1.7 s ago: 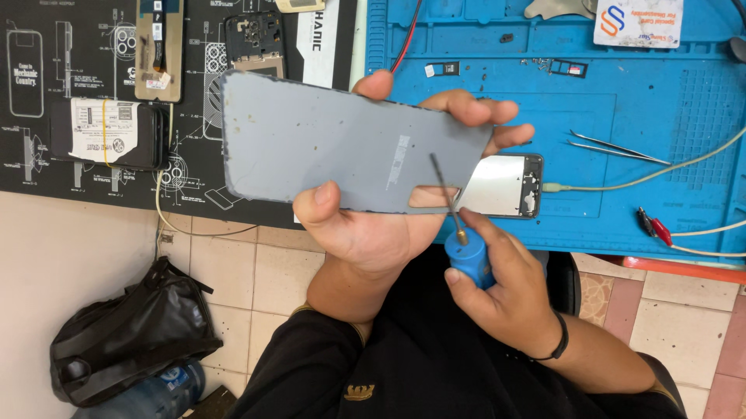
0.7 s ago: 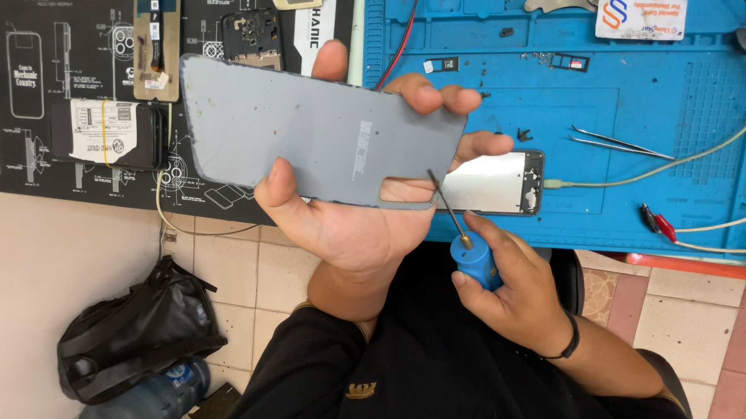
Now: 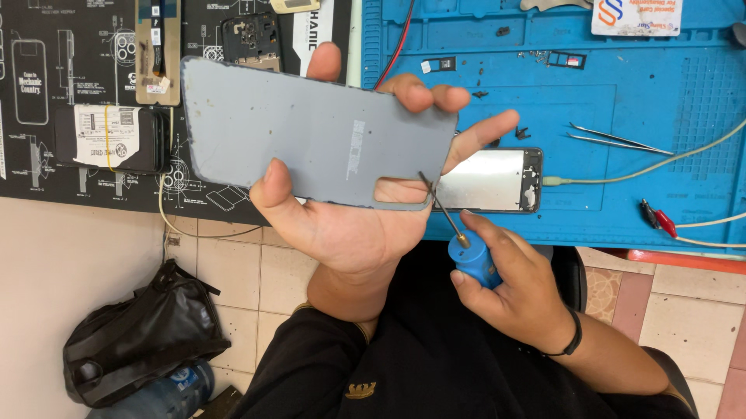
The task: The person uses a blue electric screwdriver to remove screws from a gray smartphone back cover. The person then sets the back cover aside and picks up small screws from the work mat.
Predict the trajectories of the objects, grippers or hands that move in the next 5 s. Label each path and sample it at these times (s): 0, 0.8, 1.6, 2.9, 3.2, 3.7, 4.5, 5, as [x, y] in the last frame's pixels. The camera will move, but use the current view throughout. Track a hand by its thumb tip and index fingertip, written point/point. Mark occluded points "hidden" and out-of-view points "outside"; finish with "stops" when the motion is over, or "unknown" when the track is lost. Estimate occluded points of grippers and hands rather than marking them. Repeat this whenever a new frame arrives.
gray smartphone back cover: [312, 135] [313, 140] [331, 82] [330, 84] [329, 84] [326, 82] stops
blue electric screwdriver: [470, 255] [472, 253] [463, 263] [467, 269] stops
left hand: [267, 167]/[334, 94] [267, 170]/[334, 99] [342, 155]/[392, 38] [309, 151]/[423, 119] [310, 156]/[416, 122] [311, 161]/[419, 115] [308, 157]/[420, 114] [309, 163]/[426, 115]
right hand: [455, 274]/[467, 214] [457, 271]/[470, 213] [455, 291]/[459, 219] [458, 292]/[459, 228] stops

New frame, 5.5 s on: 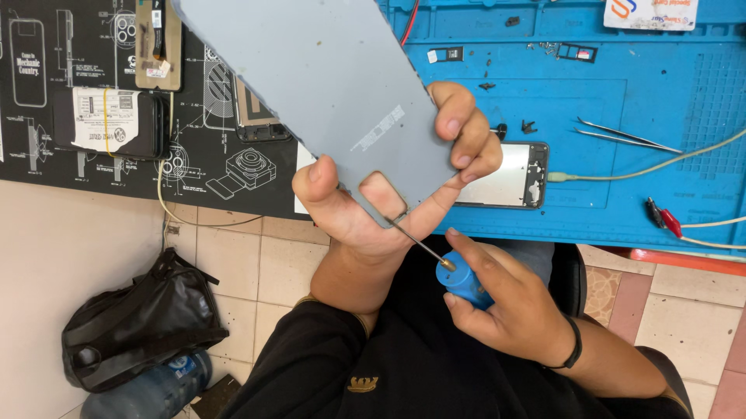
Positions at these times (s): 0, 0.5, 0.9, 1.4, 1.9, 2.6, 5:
gray smartphone back cover: [322, 76] [315, 85] [322, 80] [286, 59] [329, 90] stops
blue electric screwdriver: [459, 275] [465, 269] [469, 266] [530, 247] [553, 252] [549, 301] hidden
left hand: [306, 163]/[431, 111] [298, 170]/[424, 122] [307, 167]/[428, 124] [306, 92]/[314, 83] [427, 209]/[424, 159] [447, 279]/[450, 266] [456, 91]/[473, 70]
right hand: [449, 297]/[450, 234] [453, 292]/[458, 229] [456, 288]/[466, 223] [522, 262]/[518, 205] [539, 273]/[522, 218] [533, 317]/[524, 284] unknown

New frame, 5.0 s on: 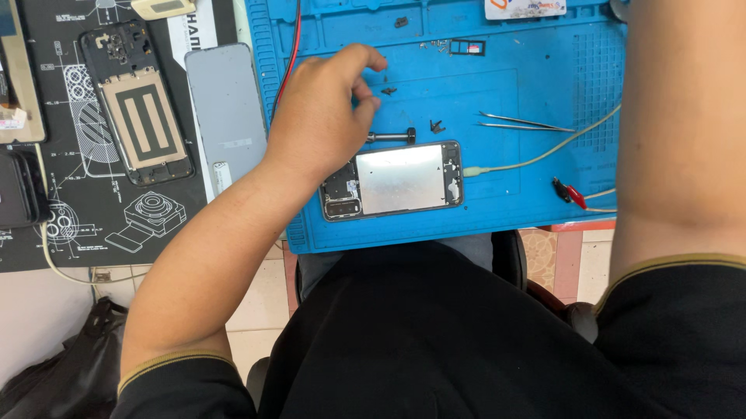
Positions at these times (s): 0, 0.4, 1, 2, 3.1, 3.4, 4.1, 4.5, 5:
left hand: [370, 95]/[382, 73] [363, 101]/[384, 55] [386, 82]/[396, 21] [349, 255]/[339, 242] [358, 230]/[327, 210] stops

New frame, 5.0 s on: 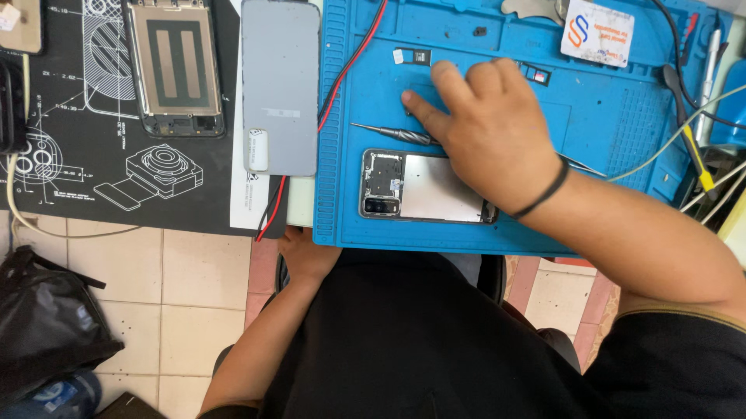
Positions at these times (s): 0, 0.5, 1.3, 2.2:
right hand: [448, 114]/[409, 90] [502, 78]/[461, 50] [495, 56]/[465, 27] [481, 125]/[490, 118]

